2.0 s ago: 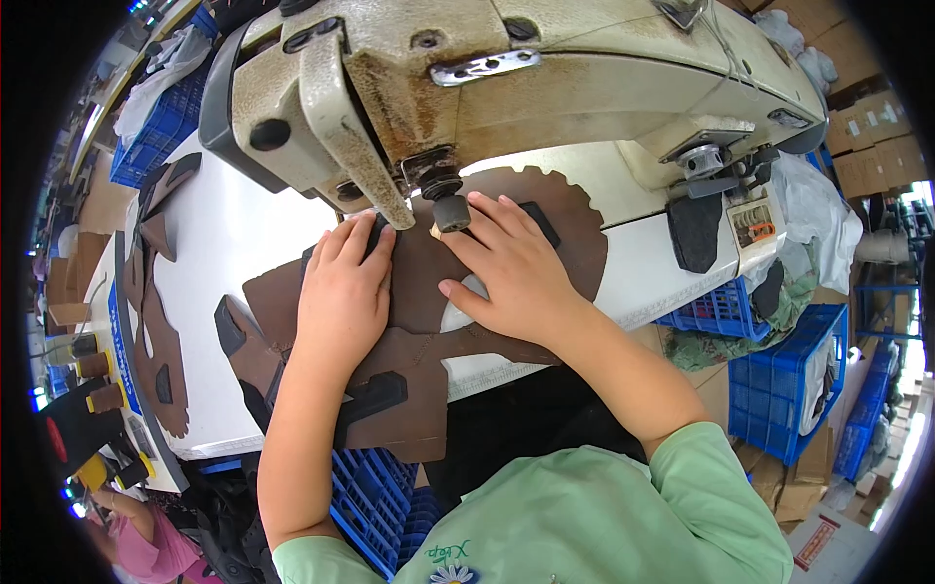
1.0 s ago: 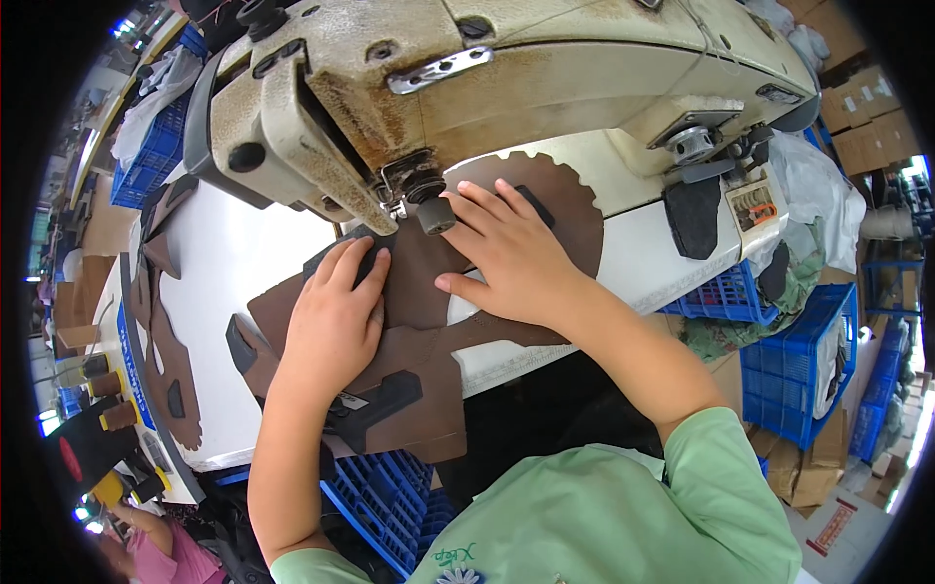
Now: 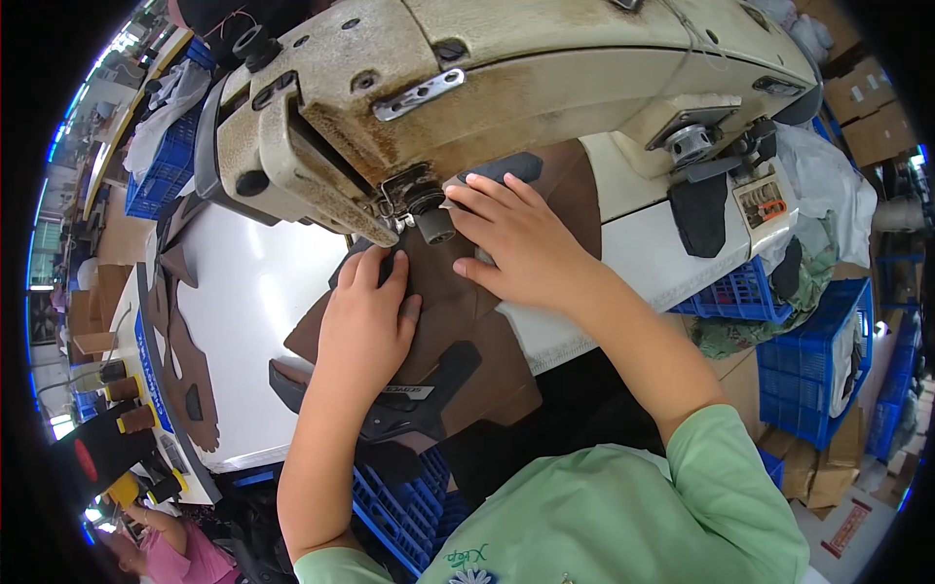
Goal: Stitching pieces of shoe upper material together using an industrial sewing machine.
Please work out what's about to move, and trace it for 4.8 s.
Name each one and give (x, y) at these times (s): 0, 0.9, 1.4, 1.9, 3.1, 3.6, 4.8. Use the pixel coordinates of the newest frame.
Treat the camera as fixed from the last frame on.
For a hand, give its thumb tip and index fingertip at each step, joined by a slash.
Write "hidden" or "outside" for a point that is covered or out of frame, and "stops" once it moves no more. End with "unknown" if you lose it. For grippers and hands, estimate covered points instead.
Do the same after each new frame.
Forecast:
brown shoe upper with black overlays: (438, 307) (444, 301) (442, 297) (447, 295) (433, 295) (420, 287) (450, 292)
left hand: (410, 302)/(401, 257) (399, 311)/(400, 275) (417, 317)/(409, 280) (440, 303)/(418, 262) (422, 296)/(407, 264) (399, 265)/(389, 240) (426, 273)/(411, 265)
right hand: (464, 267)/(454, 216) (459, 258)/(446, 208) (460, 299)/(450, 255) (467, 269)/(456, 234) (461, 332)/(441, 257) (433, 308)/(425, 236) (457, 268)/(440, 218)

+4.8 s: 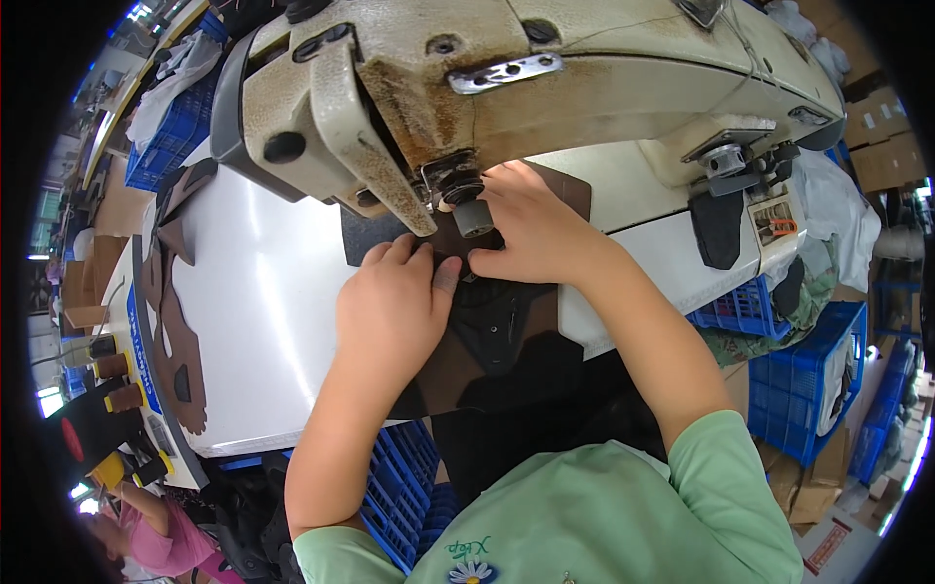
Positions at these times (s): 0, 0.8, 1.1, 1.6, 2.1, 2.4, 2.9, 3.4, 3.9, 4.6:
brown shoe upper with black overlays: (465, 285) (444, 280) (440, 283) (437, 279) (444, 264) (442, 273) (448, 256) (437, 250) stops
left hand: (442, 264)/(425, 254) (398, 253)/(383, 217) (398, 251)/(381, 228) (398, 238)/(383, 216) (395, 220)/(379, 191) (389, 224)/(383, 204) (400, 233)/(397, 214) (407, 234)/(396, 206) (403, 228)/(395, 201) (407, 231)/(400, 198)
right hand: (473, 260)/(459, 207) (477, 281)/(486, 254) (473, 290)/(478, 248) (476, 277)/(479, 235) (467, 258)/(473, 218) (451, 266)/(471, 215) (486, 251)/(464, 229) (451, 276)/(444, 261) (463, 284)/(446, 266) (458, 295)/(441, 264)

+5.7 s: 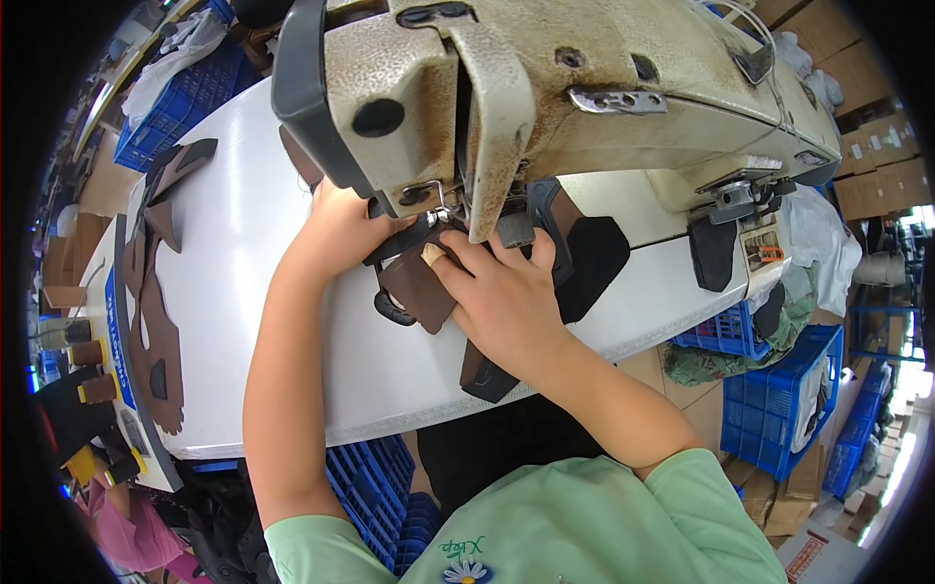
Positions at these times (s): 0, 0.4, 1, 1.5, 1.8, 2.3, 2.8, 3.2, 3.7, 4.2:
brown shoe upper with black overlays: (438, 245) (439, 237) (436, 241) (435, 266) (439, 254) (410, 260) (417, 247) (426, 250) (418, 263) (417, 255)
left hand: (402, 222)/(402, 183) (404, 202)/(405, 174) (388, 220)/(389, 186) (366, 276)/(376, 229) (364, 289)/(385, 254) (361, 285)/(382, 239) (395, 298)/(422, 254) (387, 293)/(413, 252) (389, 287)/(412, 249) (390, 283)/(414, 243)
right hand: (460, 290)/(442, 257) (453, 290)/(441, 241) (447, 291)/(437, 238) (470, 292)/(466, 266) (481, 280)/(479, 255) (500, 273)/(485, 259) (477, 296)/(466, 265) (488, 286)/(467, 264) (490, 275)/(469, 257) (488, 278)/(461, 257)

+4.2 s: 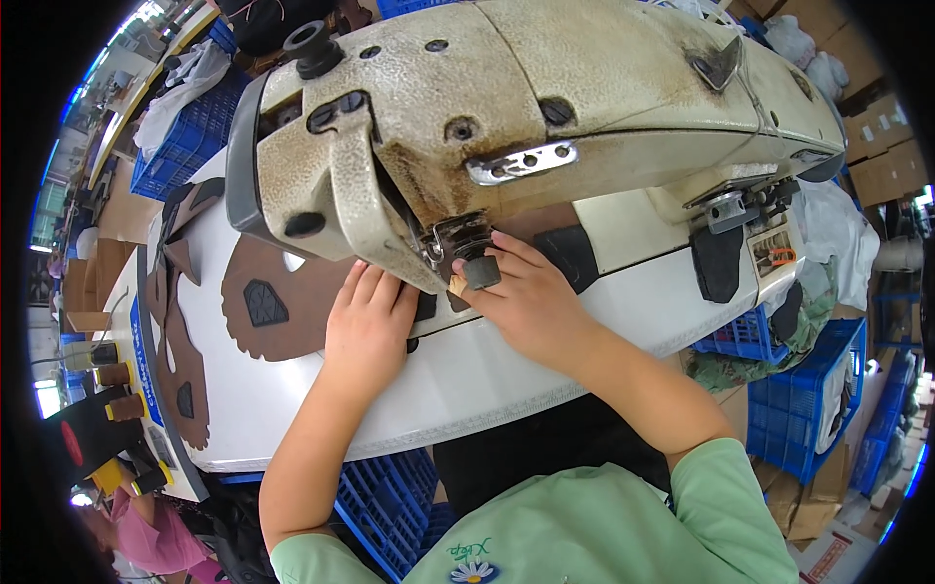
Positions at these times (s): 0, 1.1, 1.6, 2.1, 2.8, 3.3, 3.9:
brown shoe upper with black overlays: (416, 285) (327, 273) (322, 282) (323, 280) (321, 268) stops
left hand: (394, 311)/(414, 273) (391, 301)/(397, 274) (384, 311)/(402, 290) (396, 307)/(409, 277) (401, 277)/(406, 260) (398, 275)/(406, 262) (401, 281)/(404, 270)
right hand: (486, 304)/(458, 285) (474, 284)/(467, 276) (475, 284)/(464, 276) (470, 272)/(461, 265) (467, 252)/(455, 242) (470, 252)/(456, 246) (476, 253)/(463, 248)

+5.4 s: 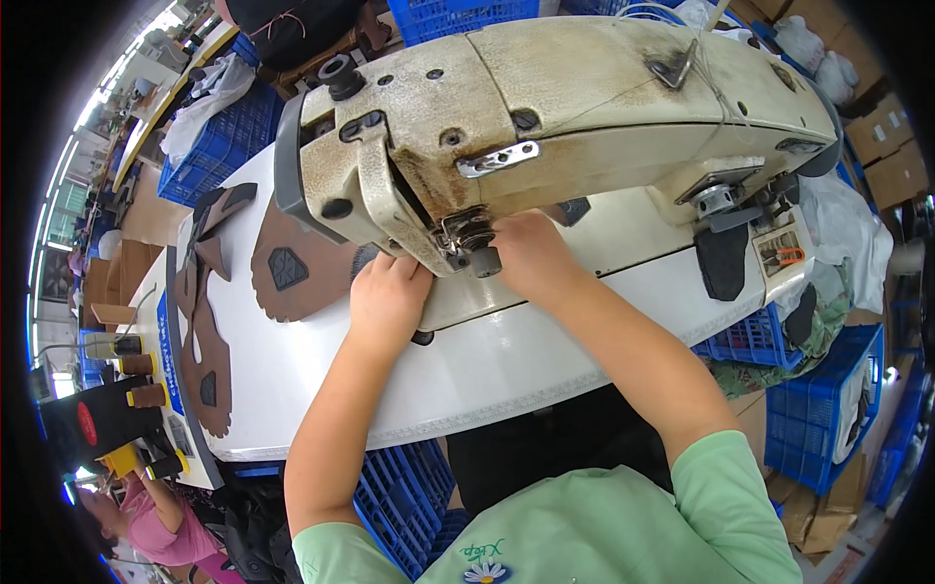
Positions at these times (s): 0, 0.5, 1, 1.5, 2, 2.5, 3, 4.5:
brown shoe upper with black overlays: (348, 263) (338, 255) (337, 253) (334, 261) (315, 263) (351, 289) (334, 300) (302, 286)
orange thread snips: (787, 255) (787, 255) (787, 255) (781, 260) (788, 254) (552, 347) (366, 300) (424, 304)
left hand: (418, 282)/(422, 270) (405, 268)/(417, 250) (398, 272)/(414, 249) (382, 264)/(405, 229) (382, 264)/(380, 252) (436, 282)/(422, 241) (420, 250)/(429, 209) (349, 324)/(338, 285)
right hand: (487, 252)/(475, 246) (835, 196)/(837, 182) (827, 120)/(807, 125) (777, 251)/(772, 239) (781, 250)/(776, 238) (521, 360)/(514, 281) (354, 293)/(395, 210) (438, 325)/(423, 307)

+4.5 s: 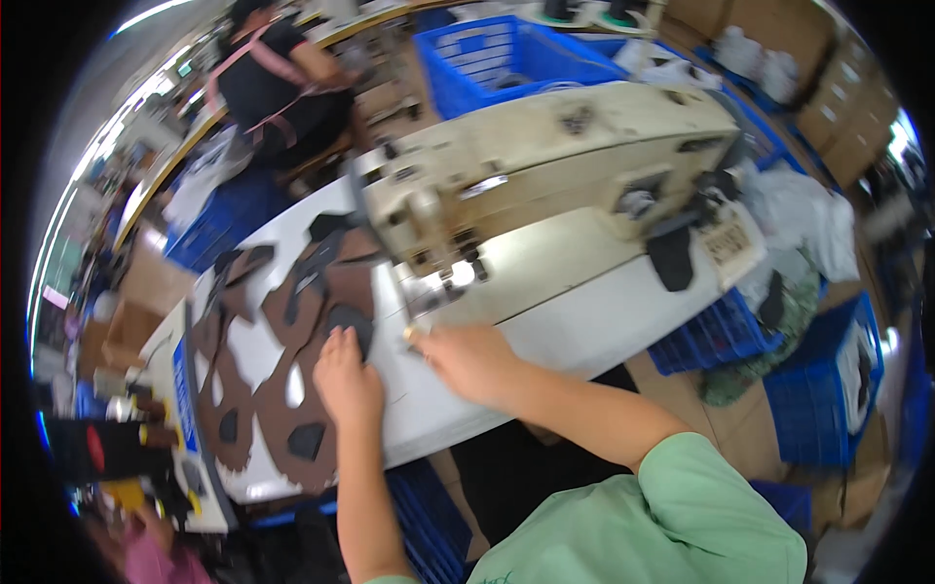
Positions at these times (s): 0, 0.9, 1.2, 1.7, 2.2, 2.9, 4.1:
brown shoe upper with black overlays: (314, 336) (279, 350) (278, 350) (274, 354) (266, 342) (397, 456) (550, 408)
orange thread snips: (424, 333) (720, 244) stops
black fabric patch: (725, 185) (708, 177) (702, 182) (704, 175) (775, 221) (500, 439) (594, 371)
left hand: (357, 368)/(345, 334) (324, 379)/(317, 344) (330, 383)/(323, 347) (326, 384)/(318, 348) (281, 381)/(274, 367) (490, 485)/(420, 452) (370, 332)/(368, 298)
right hand: (437, 353)/(422, 340) (706, 183)/(720, 167) (689, 196)/(702, 177) (688, 183)/(707, 170) (779, 222)/(783, 202) (432, 415)/(440, 400) (589, 350)/(605, 343)

